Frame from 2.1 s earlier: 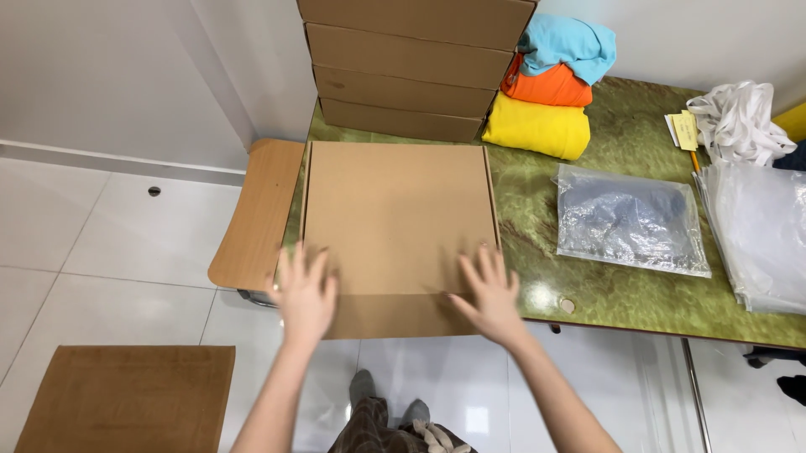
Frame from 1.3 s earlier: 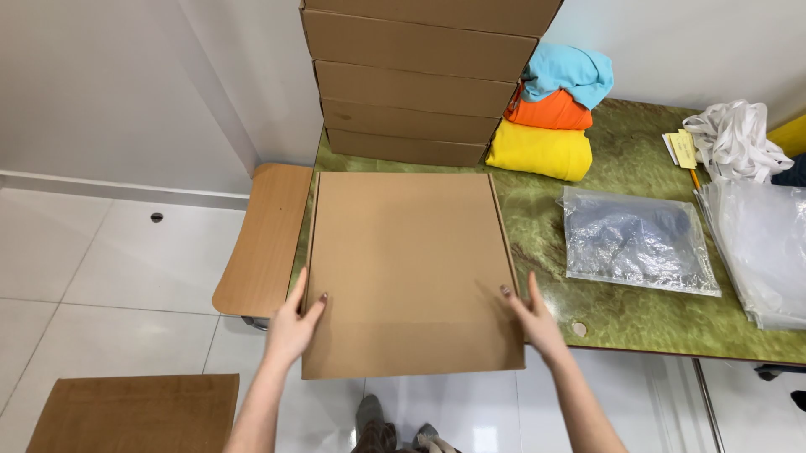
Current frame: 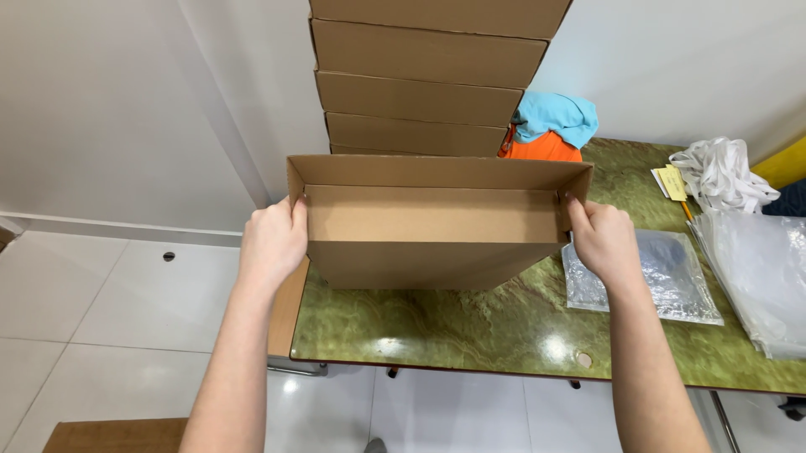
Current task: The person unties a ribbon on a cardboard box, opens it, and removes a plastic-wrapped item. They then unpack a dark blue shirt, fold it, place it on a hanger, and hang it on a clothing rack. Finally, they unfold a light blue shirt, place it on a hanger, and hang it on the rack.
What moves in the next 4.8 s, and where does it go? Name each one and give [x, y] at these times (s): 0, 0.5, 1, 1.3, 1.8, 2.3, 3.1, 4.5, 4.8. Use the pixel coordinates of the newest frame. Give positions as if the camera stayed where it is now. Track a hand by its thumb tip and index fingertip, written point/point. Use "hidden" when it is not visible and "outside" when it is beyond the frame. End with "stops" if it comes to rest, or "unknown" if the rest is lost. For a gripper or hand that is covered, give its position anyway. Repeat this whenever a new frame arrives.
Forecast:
brown cardboard mailer box: [432, 226] [434, 230] [431, 231] [430, 231] [433, 241] [432, 298] [430, 303] hidden hidden
left hand: [302, 202]/[297, 203] [310, 210]/[285, 160] [340, 205]/[337, 190] [403, 194]/[401, 174] [342, 198]/[336, 178] [335, 329]/[288, 289] [372, 361]/[353, 314] unknown
right hand: [570, 203]/[571, 232] [573, 209]/[566, 186] [537, 211]/[519, 202] [436, 202]/[429, 188] [528, 205]/[547, 181] [537, 329]/[594, 277] [507, 372]/[525, 316] unknown

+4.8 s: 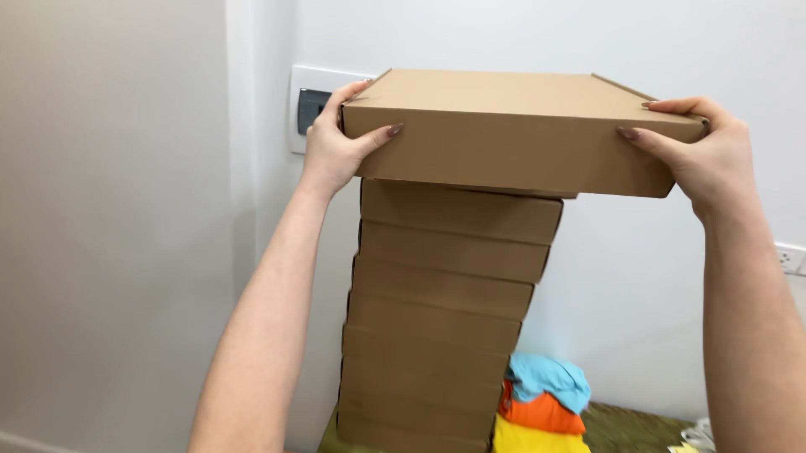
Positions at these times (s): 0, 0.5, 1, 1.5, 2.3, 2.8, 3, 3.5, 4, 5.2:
brown cardboard mailer box: [516, 130] [480, 110] [480, 115] hidden hidden hidden hidden hidden hidden hidden
left hand: [395, 130]/[367, 87] [397, 104]/[378, 78] [395, 148]/[362, 114] [425, 371]/[403, 336] outside outside outside outside outside outside
right hand: [624, 134]/[646, 116] [551, 111]/[582, 98] [542, 159]/[584, 132] [508, 370]/[523, 340] outside outside outside outside outside outside

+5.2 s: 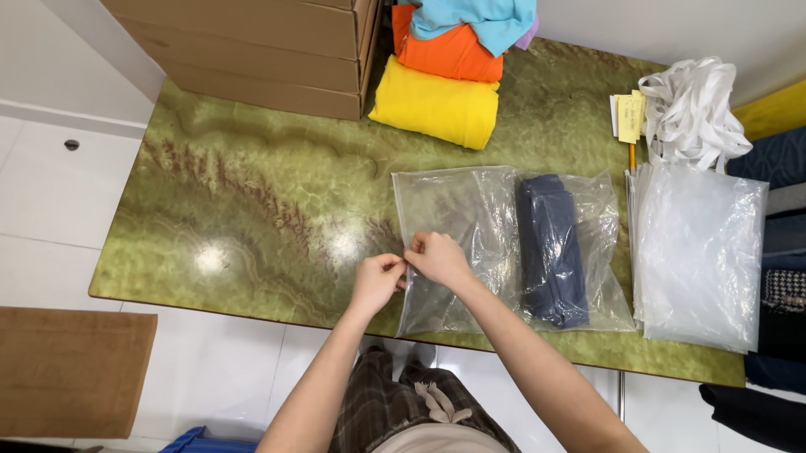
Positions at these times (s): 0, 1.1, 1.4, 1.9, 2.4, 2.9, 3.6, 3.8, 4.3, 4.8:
clear plastic zip bag: [504, 252] [511, 246] [538, 239] [529, 241] [510, 241] [504, 255] [490, 264] [492, 262] [495, 260] [505, 263]
dark blue shirt: [553, 250] [553, 250] [553, 250] [553, 250] [559, 250] [551, 259] [442, 248] [375, 245] [276, 210] [283, 213]
left hand: [403, 264]/[409, 265] [424, 247]/[433, 236] [498, 243]/[505, 236] [495, 244]/[490, 240] [515, 241]/[555, 223] [532, 244]/[589, 234] [442, 263]/[440, 226] [381, 270]/[361, 233] [340, 213]/[294, 185] [429, 233]/[416, 203]
right hand: [404, 255]/[417, 258] [434, 255]/[435, 258] [447, 247]/[451, 248] [474, 246]/[484, 251] [599, 223]/[616, 212] [599, 240]/[618, 240] [601, 246]/[602, 248] [599, 246]/[601, 248] [598, 246]/[603, 249] [612, 270]/[613, 280]

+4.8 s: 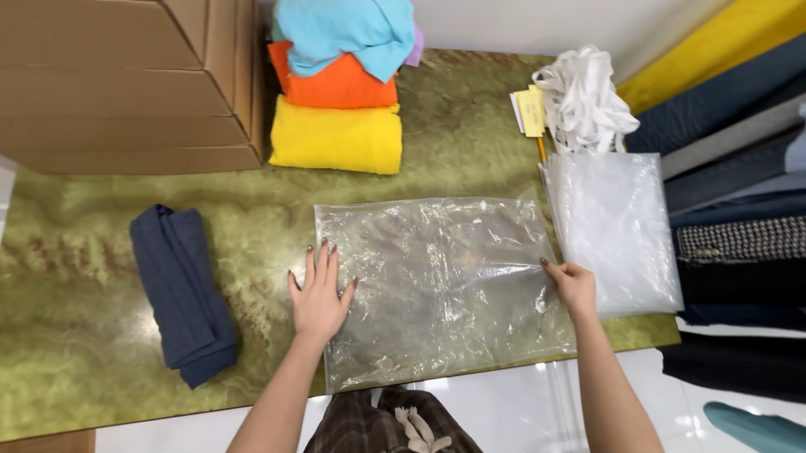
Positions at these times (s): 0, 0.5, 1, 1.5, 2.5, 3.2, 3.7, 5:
clear plastic zip bag: [441, 289] [439, 293] [430, 281] [433, 278] [420, 288] [375, 292] [394, 288] [652, 233]
left hand: [355, 279]/[335, 250] [361, 253]/[342, 225] [358, 248]/[341, 221] [364, 248]/[346, 220] [358, 289]/[334, 257] [340, 289]/[319, 261] [365, 301]/[344, 265] [625, 261]/[613, 231]
right hand: [545, 268]/[548, 276] [529, 221]/[537, 219] [529, 192]/[528, 196] [533, 293]/[552, 285] [482, 293]/[487, 294] [377, 304]/[379, 293] [437, 271]/[440, 273] [627, 227]/[644, 206]

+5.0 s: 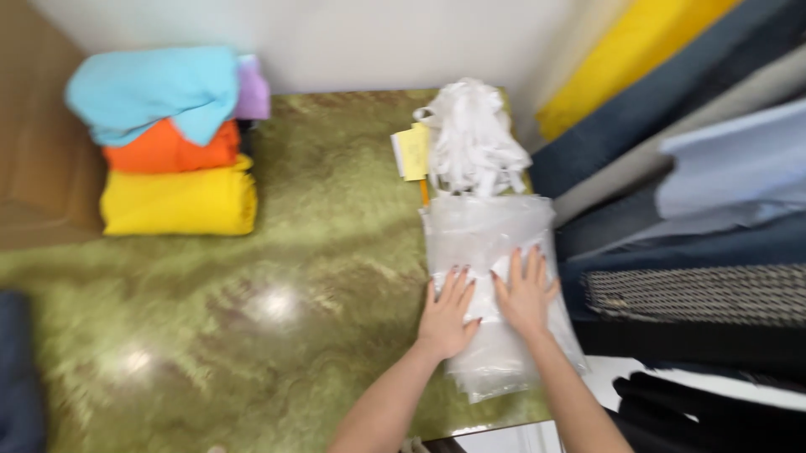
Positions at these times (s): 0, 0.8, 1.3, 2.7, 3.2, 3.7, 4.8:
dark blue shirt: [18, 375] [18, 375] [130, 338] [278, 313] [291, 307] [191, 349] [204, 345]
left hand: [481, 321]/[473, 284] [41, 382]/outside [121, 386]/[54, 364] [193, 339]/[183, 323] [231, 337]/[210, 308] [94, 367]/[73, 349] [110, 374]/[82, 348]
right hand: [495, 277]/[515, 252] [280, 306]/[280, 281] [196, 343]/[201, 320] [313, 309]/[330, 270] [317, 314]/[342, 262] [288, 322]/[312, 282] [274, 340]/[286, 300]

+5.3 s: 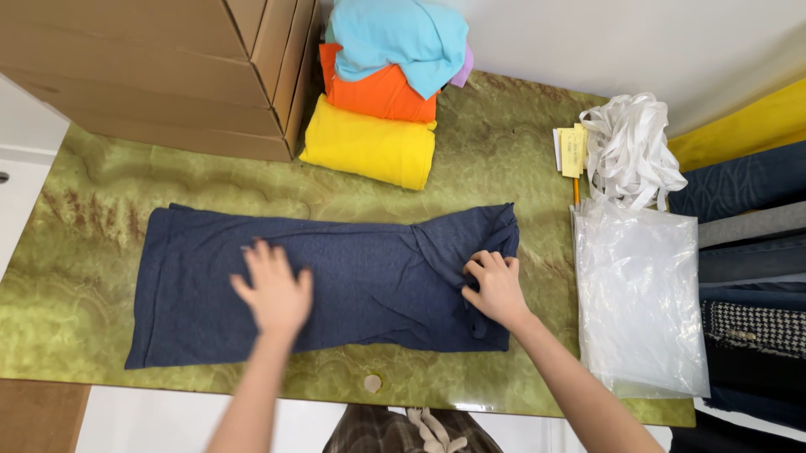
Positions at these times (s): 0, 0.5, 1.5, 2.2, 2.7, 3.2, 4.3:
dark blue shirt: [330, 284] [327, 282] [328, 278] [374, 261] [357, 271] [380, 293] [407, 292]
left hand: [305, 270]/[278, 248] [363, 264]/[340, 238] [461, 219]/[474, 205] [480, 171]/[479, 148] [462, 211]/[463, 187] [453, 219]/[445, 188] [528, 258]/[521, 242]
right hand: [466, 290]/[467, 274] [488, 196]/[486, 189] [474, 285]/[481, 283] [585, 256]/[599, 248] [509, 250]/[517, 251] [574, 421]/[585, 439] [569, 386]/[557, 399]

